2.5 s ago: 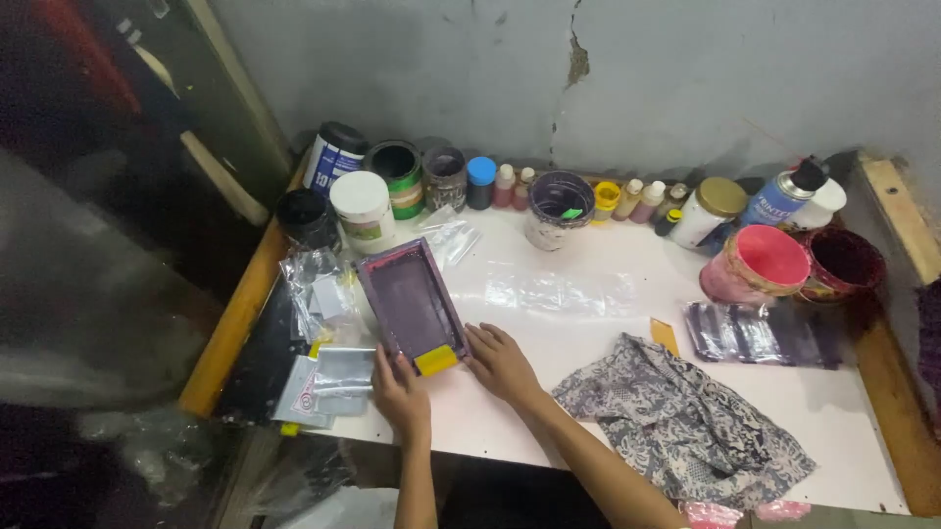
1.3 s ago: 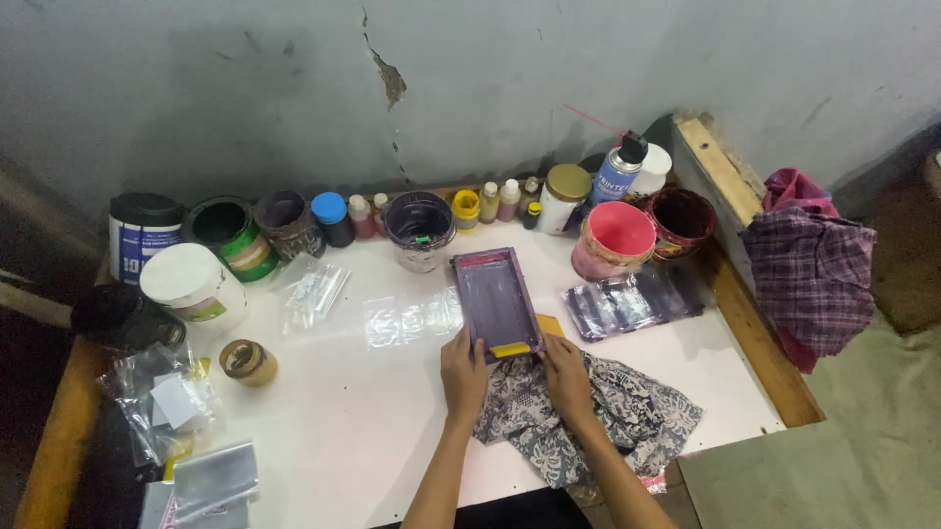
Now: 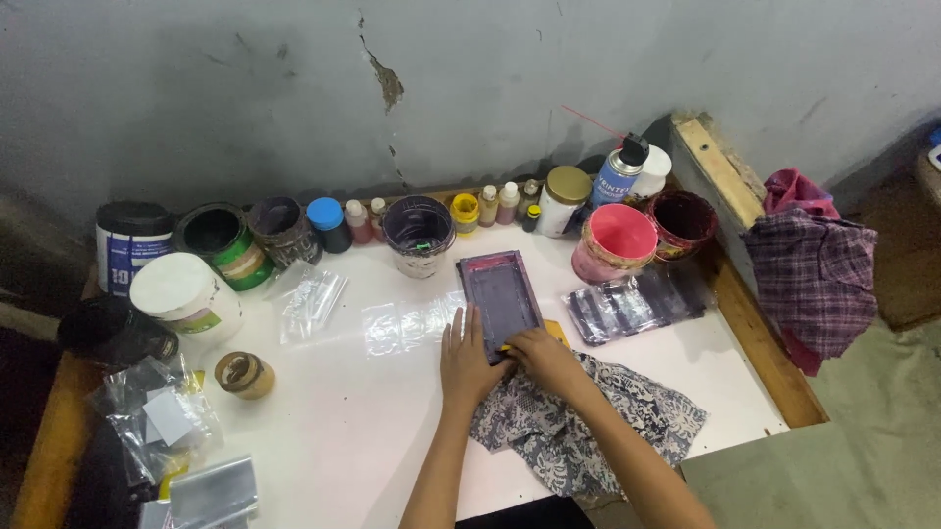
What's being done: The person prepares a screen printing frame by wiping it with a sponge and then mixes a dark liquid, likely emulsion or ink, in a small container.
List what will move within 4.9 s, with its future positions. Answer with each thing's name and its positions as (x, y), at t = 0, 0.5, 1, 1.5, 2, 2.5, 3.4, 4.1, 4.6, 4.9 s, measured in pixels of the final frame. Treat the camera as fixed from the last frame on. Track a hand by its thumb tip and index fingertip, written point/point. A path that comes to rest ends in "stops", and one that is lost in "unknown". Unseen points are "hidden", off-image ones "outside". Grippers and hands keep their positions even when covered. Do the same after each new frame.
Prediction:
yellow squeegee: (510, 347) (511, 286) (502, 295) (517, 340) (512, 336) (511, 309) (501, 317) (485, 276) (492, 304) (505, 321)
right hand: (510, 354)/(508, 348) (515, 290)/(508, 286) (507, 297)/(500, 294) (523, 347)/(515, 344) (511, 338)/(508, 337) (502, 311)/(503, 311) (506, 326)/(499, 321) (487, 278)/(480, 277) (499, 311)/(484, 308) (522, 327)/(506, 329)

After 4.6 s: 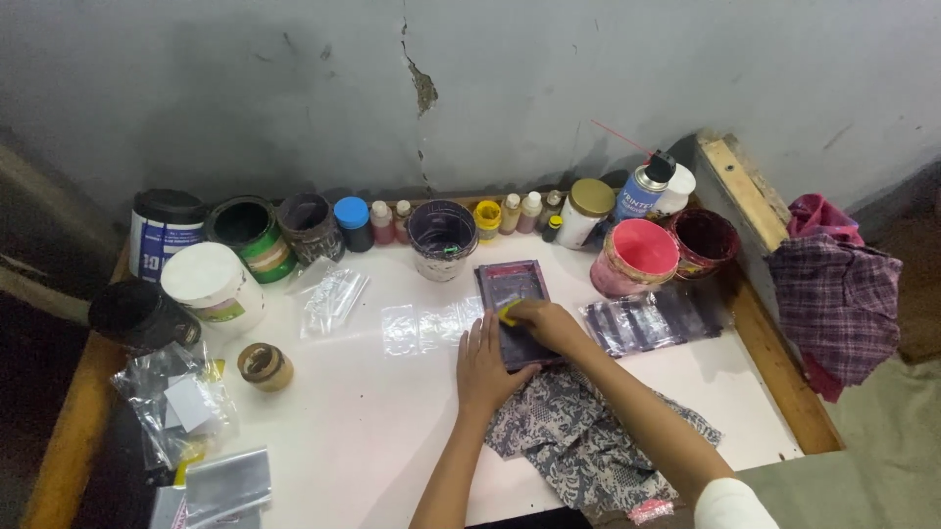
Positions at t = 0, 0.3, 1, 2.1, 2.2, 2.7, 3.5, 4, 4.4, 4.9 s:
yellow squeegee: (510, 312) (523, 330) (506, 278) (520, 301) (515, 289) (514, 307) (512, 281) (512, 301) (521, 342) (505, 278)
right hand: (516, 319)/(502, 315) (538, 336)/(523, 337) (516, 281)/(505, 282) (526, 305)/(514, 303) (516, 289)/(508, 288) (519, 313)/(507, 311) (518, 288)/(509, 287) (518, 308)/(505, 306) (523, 356)/(520, 345) (509, 281)/(499, 281)

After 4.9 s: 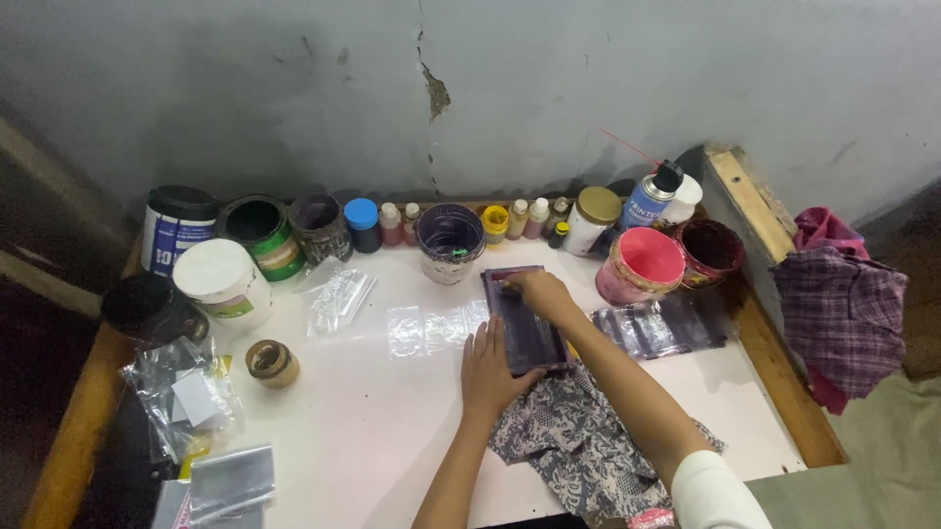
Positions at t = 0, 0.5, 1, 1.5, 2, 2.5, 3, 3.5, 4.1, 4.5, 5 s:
yellow squeegee: (510, 284) (514, 308) (514, 299) (515, 289) (525, 346) (513, 285) (525, 313) (528, 339) (530, 337) (527, 295) (524, 309)
left hand: (546, 372)/(500, 322) (546, 374)/(500, 321) (543, 379)/(501, 321) (545, 373)/(500, 321) (540, 379)/(501, 321) (547, 375)/(500, 321) (543, 376)/(501, 321) (532, 364)/(501, 313) (505, 318)/(497, 285) stops
right hand: (514, 287)/(504, 286) (523, 314)/(508, 311) (536, 360)/(523, 361) (520, 296)/(506, 294) (523, 375)/(524, 350) (523, 287)/(509, 286) (531, 324)/(517, 319) (534, 348)/(523, 345) (531, 344)/(517, 342) (533, 296)/(518, 298) (530, 318)/(516, 316)

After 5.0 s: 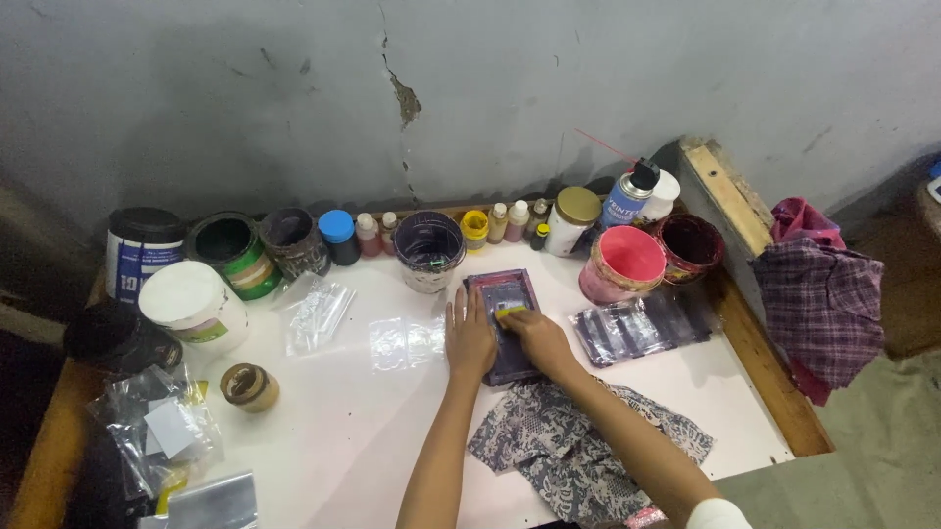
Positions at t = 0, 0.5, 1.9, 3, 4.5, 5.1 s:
yellow squeegee: (509, 313) (515, 324) (495, 289) (527, 378) (495, 399) (495, 399)
left hand: (489, 327)/(479, 290) (487, 326)/(480, 291) (488, 327)/(480, 291) (489, 325)/(480, 291) (466, 358)/(462, 348) (465, 359)/(461, 349)
right hand: (515, 323)/(501, 321) (527, 329)/(509, 328) (507, 294)/(491, 290) (528, 372)/(515, 371) (542, 336)/(547, 335) (542, 337)/(547, 334)

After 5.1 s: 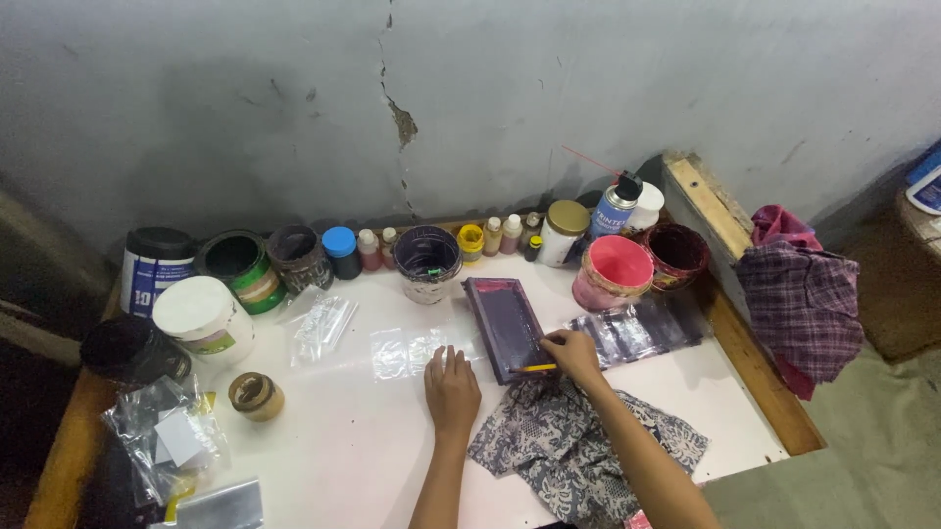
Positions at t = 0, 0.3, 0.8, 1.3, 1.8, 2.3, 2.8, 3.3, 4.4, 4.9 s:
small purple screen printing frame: (509, 329) (509, 326) (533, 296) (488, 330) (488, 342) (463, 336) stops
yellow squeegee: (537, 367) (537, 367) (537, 367) (537, 367) (537, 367) (537, 367) (537, 367) (537, 367) (480, 386) (459, 369)
left hand: (464, 363)/(460, 354) (464, 363)/(460, 354) (466, 362)/(461, 352) (441, 370)/(444, 360) (444, 372)/(447, 363) (446, 375)/(431, 355) (446, 380)/(433, 356) (452, 376)/(433, 357) (491, 396)/(437, 345) (483, 397)/(441, 348)
right hand: (538, 343)/(544, 340) (542, 341)/(545, 337) (555, 323)/(561, 320) (517, 356)/(520, 352) (520, 363)/(523, 361) (495, 349)/(498, 341) (498, 353)/(497, 347) (509, 352)/(516, 344) (494, 393)/(487, 372) (479, 378)/(475, 376)

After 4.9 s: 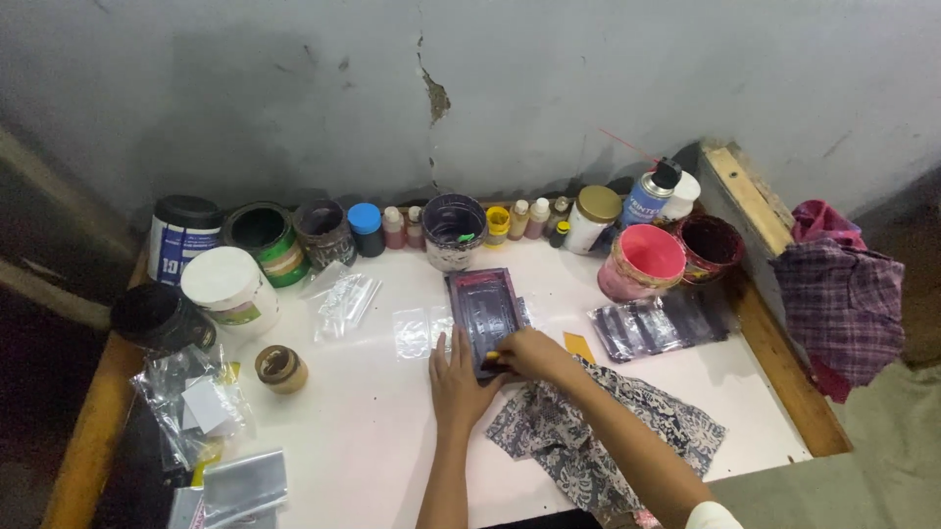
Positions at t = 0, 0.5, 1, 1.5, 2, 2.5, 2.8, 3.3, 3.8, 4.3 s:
yellow squeegee: (496, 354) (473, 283) (482, 332) (483, 292) (486, 315) (496, 339) (482, 289) (496, 341) (482, 299) (480, 332)
right hand: (501, 363)/(496, 360) (485, 286)/(479, 285) (496, 343)/(492, 341) (492, 297)/(489, 297) (497, 329)/(490, 327) (506, 348)/(507, 346) (492, 292)/(486, 293) (502, 377)/(503, 353) (489, 306)/(486, 303) (493, 344)/(483, 344)

